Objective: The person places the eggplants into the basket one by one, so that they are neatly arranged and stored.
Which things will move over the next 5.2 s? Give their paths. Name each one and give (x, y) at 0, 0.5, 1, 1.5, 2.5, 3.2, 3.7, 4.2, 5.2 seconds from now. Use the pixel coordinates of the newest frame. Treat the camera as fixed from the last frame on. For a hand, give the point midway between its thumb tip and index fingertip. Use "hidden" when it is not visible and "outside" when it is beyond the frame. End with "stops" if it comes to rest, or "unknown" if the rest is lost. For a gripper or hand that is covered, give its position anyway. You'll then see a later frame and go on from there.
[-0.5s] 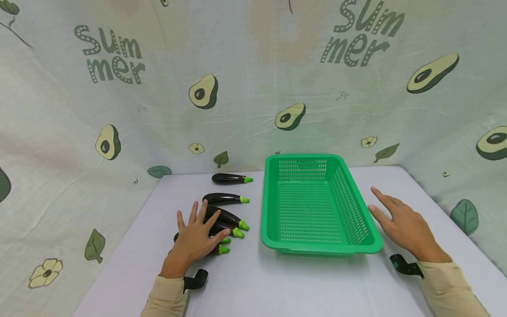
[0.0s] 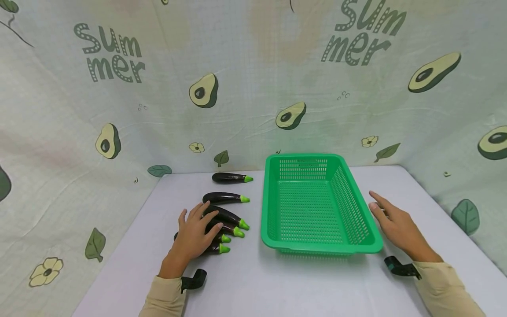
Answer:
dark purple eggplant with green stem: (204, 249) (204, 249) (204, 249) (204, 249) (204, 249) (199, 250) (203, 247) (205, 243) (209, 237)
left hand: (219, 221) (211, 228) (194, 231) (177, 234) (185, 245) (189, 248) (195, 248) (197, 245) (199, 239)

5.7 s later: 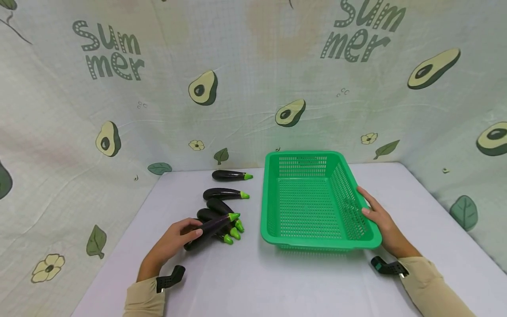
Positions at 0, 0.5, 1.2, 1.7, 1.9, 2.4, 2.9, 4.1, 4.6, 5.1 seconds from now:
dark purple eggplant with green stem: (210, 228) (211, 222) (218, 212) (228, 203) (229, 202) (238, 185) (242, 178) (266, 176) (272, 173) (280, 170)
left hand: (201, 232) (201, 227) (210, 215) (222, 204) (224, 202) (232, 189) (238, 182) (261, 182) (268, 180) (276, 176)

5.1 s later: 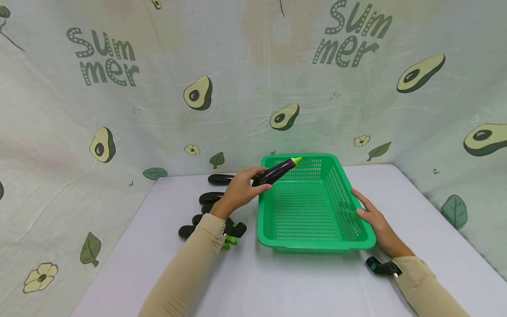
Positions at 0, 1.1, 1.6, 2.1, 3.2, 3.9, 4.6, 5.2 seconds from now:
dark purple eggplant with green stem: (276, 173) (284, 166) (290, 164) (298, 164) (298, 173) (296, 173) (295, 177) (296, 177)
left hand: (271, 179) (281, 168) (285, 166) (293, 166) (296, 173) (295, 173) (295, 176) (293, 176)

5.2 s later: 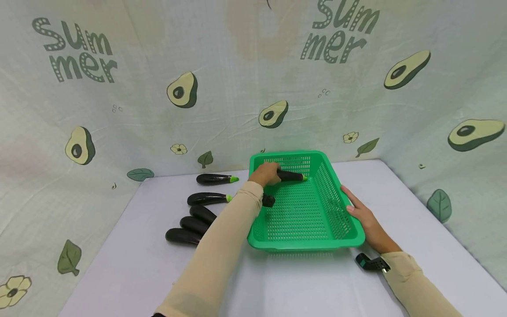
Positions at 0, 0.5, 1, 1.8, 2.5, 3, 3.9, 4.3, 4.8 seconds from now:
left hand: (283, 175) (281, 174) (281, 174) (286, 169) (274, 170) (251, 177) (210, 196) (193, 199) (182, 207)

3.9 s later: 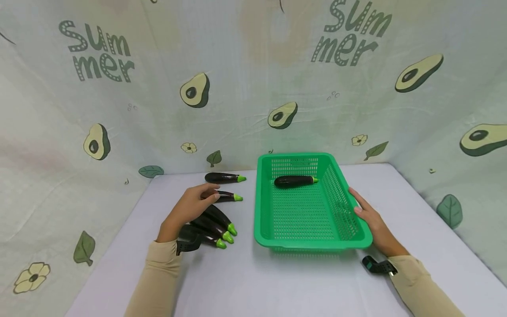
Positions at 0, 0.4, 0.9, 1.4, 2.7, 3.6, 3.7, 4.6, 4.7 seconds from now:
dark purple eggplant with green stem: (200, 235) (200, 235) (200, 235) (200, 235) (197, 235) (197, 234) (196, 233) (194, 217) (195, 214)
left hand: (219, 193) (203, 197) (192, 204) (185, 218) (187, 232) (186, 232) (186, 232) (182, 220) (181, 218)

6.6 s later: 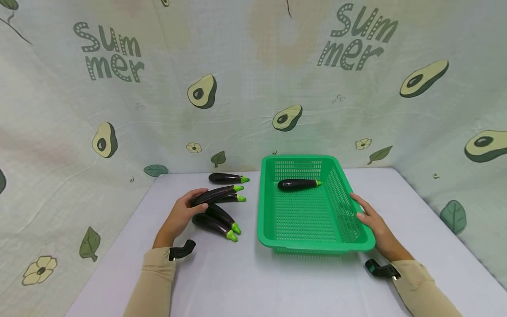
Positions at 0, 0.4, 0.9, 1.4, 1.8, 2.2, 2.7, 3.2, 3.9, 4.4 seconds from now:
dark purple eggplant with green stem: (215, 195) (224, 194) (232, 192) (243, 190) (249, 189) (255, 189) (264, 186) (270, 179) (280, 175) (284, 174)
left hand: (207, 199) (217, 197) (225, 196) (238, 193) (243, 193) (247, 192) (256, 189) (262, 183) (273, 176) (277, 174)

